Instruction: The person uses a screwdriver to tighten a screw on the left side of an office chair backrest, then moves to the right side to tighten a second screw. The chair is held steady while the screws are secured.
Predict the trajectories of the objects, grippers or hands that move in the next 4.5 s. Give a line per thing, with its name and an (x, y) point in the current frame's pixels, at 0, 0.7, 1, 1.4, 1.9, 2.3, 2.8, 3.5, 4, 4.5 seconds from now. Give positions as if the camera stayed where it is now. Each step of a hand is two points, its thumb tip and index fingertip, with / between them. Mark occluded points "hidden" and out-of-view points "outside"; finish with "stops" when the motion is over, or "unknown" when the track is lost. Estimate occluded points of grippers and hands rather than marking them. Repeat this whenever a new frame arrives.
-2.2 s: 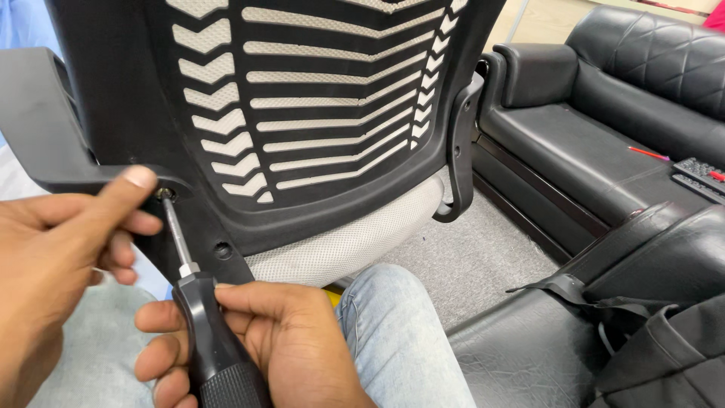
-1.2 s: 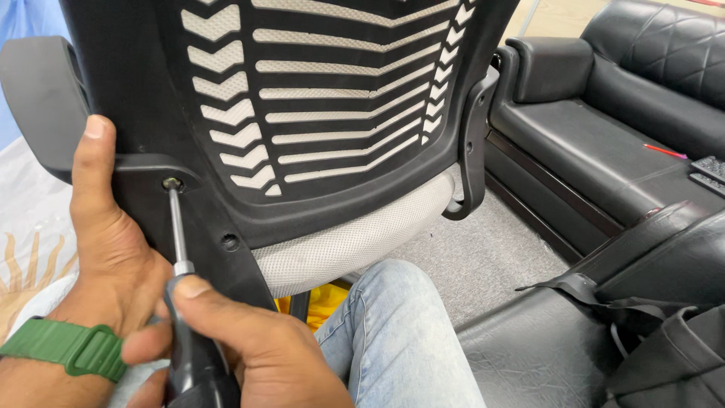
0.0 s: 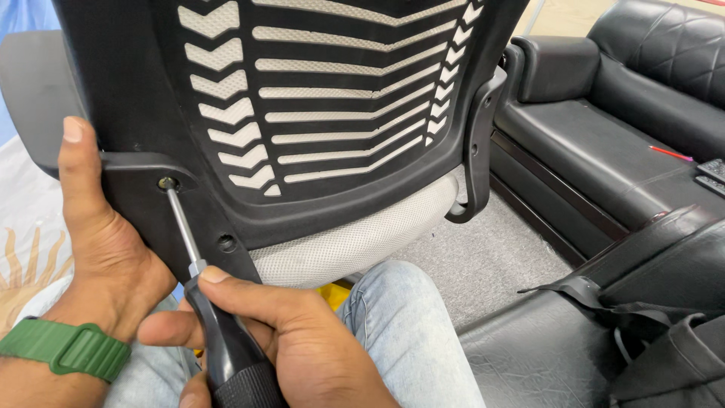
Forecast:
black-handled screwdriver: (223, 334) (168, 334) (201, 329) (202, 322) (199, 328) (191, 324) (215, 320) (155, 327) (142, 331) (191, 343)
small brass-colored screw: (167, 184) (170, 182) (170, 181) (158, 176) (164, 178) (162, 179) (156, 181) (156, 182) (151, 176) (161, 174)
left hand: (72, 134)/(153, 108) (71, 124)/(110, 199) (86, 123)/(158, 142) (115, 139)/(158, 209) (160, 196)/(130, 258) (171, 196)/(181, 230) (178, 191)/(199, 222) (170, 189)/(191, 214) (159, 185)/(192, 201) (178, 193)/(193, 224)
right hand: (224, 275)/(176, 303) (198, 284)/(156, 316) (223, 274)/(138, 329) (220, 281)/(136, 309) (194, 266)/(158, 310) (194, 264)/(163, 323) (230, 268)/(113, 312) (194, 275)/(95, 326) (152, 272)/(141, 318) (148, 304)/(142, 334)

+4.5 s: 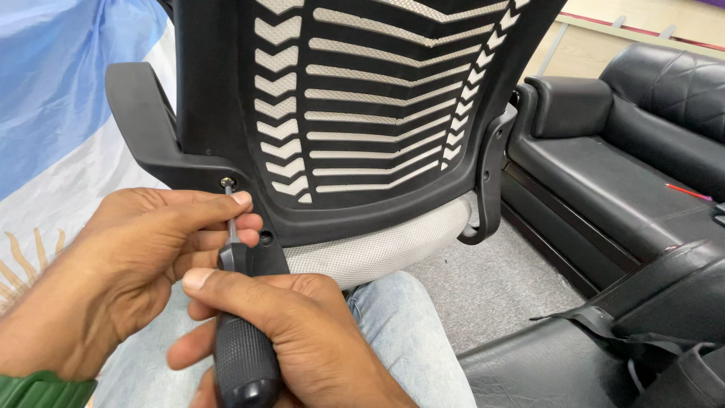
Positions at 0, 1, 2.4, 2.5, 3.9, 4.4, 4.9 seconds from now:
black-handled screwdriver: (240, 320) (238, 288) (237, 273) (245, 274) (213, 297) (225, 284) (201, 289)
small brass-colored screw: (228, 182) (223, 182) (222, 180) (221, 183) (228, 187) (200, 181) (221, 188)
left hand: (228, 200)/(237, 228) (227, 195)/(242, 209) (219, 214)/(251, 240) (229, 207)/(256, 246) (197, 232)/(234, 250) (216, 216)/(252, 238) (212, 217)/(244, 237)
right hand: (213, 282)/(201, 311) (267, 270)/(191, 294) (271, 258)/(222, 284) (277, 257)/(231, 287) (202, 305)/(211, 353) (254, 271)/(185, 295) (253, 275)/(185, 323)

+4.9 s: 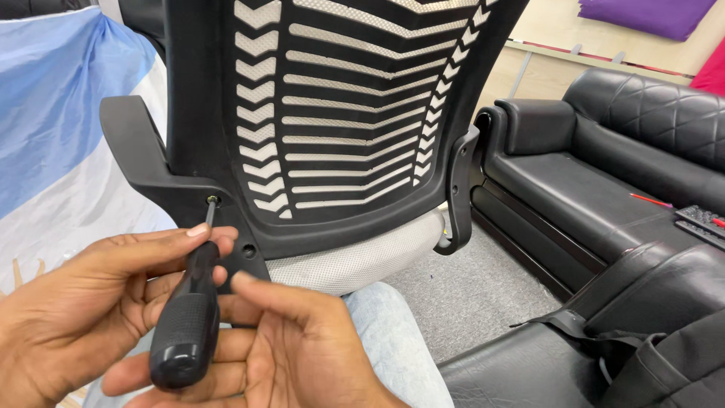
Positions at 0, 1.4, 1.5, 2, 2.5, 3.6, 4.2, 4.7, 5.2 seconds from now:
black-handled screwdriver: (195, 289) (196, 289) (197, 292) (206, 291) (202, 294) (176, 300) (202, 303) (205, 294) (213, 298)
small brass-colored screw: (213, 199) (196, 194) (195, 193) (206, 192) (206, 196) (204, 196) (214, 198) (226, 203) (226, 199)
left hand: (204, 229)/(234, 247) (201, 231)/(227, 245) (201, 228)/(230, 242) (209, 228)/(229, 236) (212, 219)/(228, 227) (216, 208)/(228, 223) (216, 208)/(223, 225) (222, 217)/(225, 234) (222, 209)/(218, 232)
right hand: (242, 276)/(180, 320) (222, 283)/(180, 304) (207, 283)/(169, 307) (223, 261)/(200, 286) (210, 258)/(180, 297) (176, 308)/(181, 354) (202, 286)/(168, 340) (201, 306)/(193, 329) (206, 304)/(200, 341)

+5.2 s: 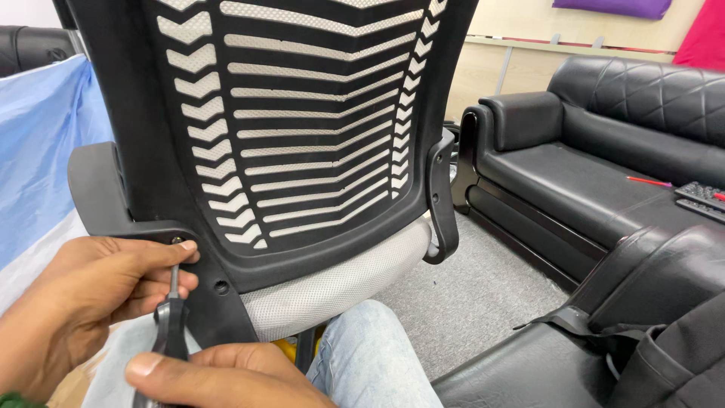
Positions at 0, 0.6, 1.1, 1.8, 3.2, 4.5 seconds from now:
black-handled screwdriver: (170, 343) (162, 343) (147, 338) (150, 337) (148, 334) (168, 335)
small brass-colored screw: (177, 240) (174, 242) (171, 237) (174, 240) (169, 235) (156, 242)
right hand: (158, 353)/(162, 389) (142, 348)/(145, 398) (149, 350)/(149, 393) (169, 321)/(154, 305) (153, 340)/(116, 365) (155, 341)/(123, 381)

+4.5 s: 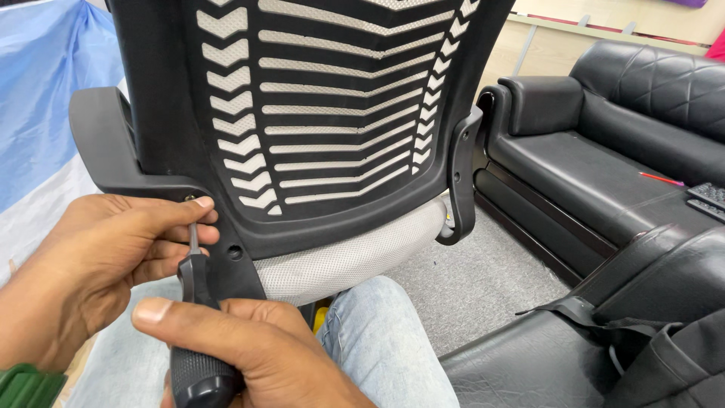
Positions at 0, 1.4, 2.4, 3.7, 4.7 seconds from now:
black-handled screwdriver: (198, 298) (216, 325) (202, 314) (232, 319) (213, 301)
small brass-colored screw: (189, 198) (182, 205) (181, 205) (187, 203) (173, 211)
right hand: (186, 303)/(150, 342) (219, 294)/(149, 321) (224, 298)/(166, 322) (232, 289)/(214, 320) (215, 247)/(165, 291)

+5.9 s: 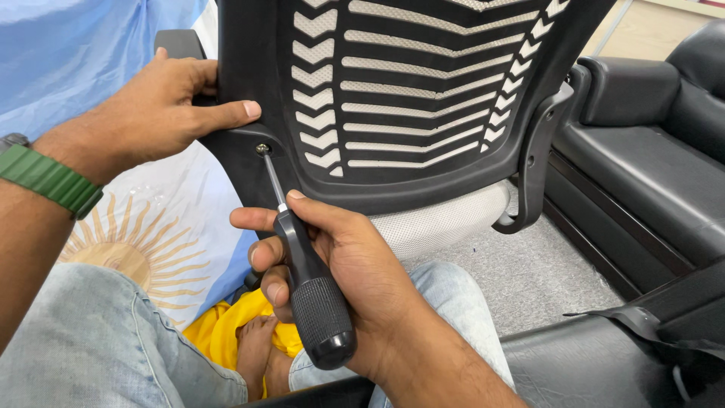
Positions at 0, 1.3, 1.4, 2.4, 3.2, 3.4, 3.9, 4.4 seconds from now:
black-handled screwdriver: (305, 261) (309, 253) (311, 252) (293, 254) (290, 258) (283, 259) (275, 259) (275, 261)
left hand: (251, 117)/(243, 96) (284, 90)/(223, 117) (284, 89)/(226, 116) (270, 152)/(235, 111) (273, 153)/(236, 113) (275, 149)/(238, 104) (249, 142)/(234, 153) (242, 149)/(212, 165)
right hand: (295, 197)/(235, 224) (299, 193)/(241, 217) (301, 187)/(242, 201) (298, 201)/(228, 208) (299, 206)/(232, 217) (293, 211)/(242, 216) (277, 206)/(250, 236) (289, 224)/(256, 228)

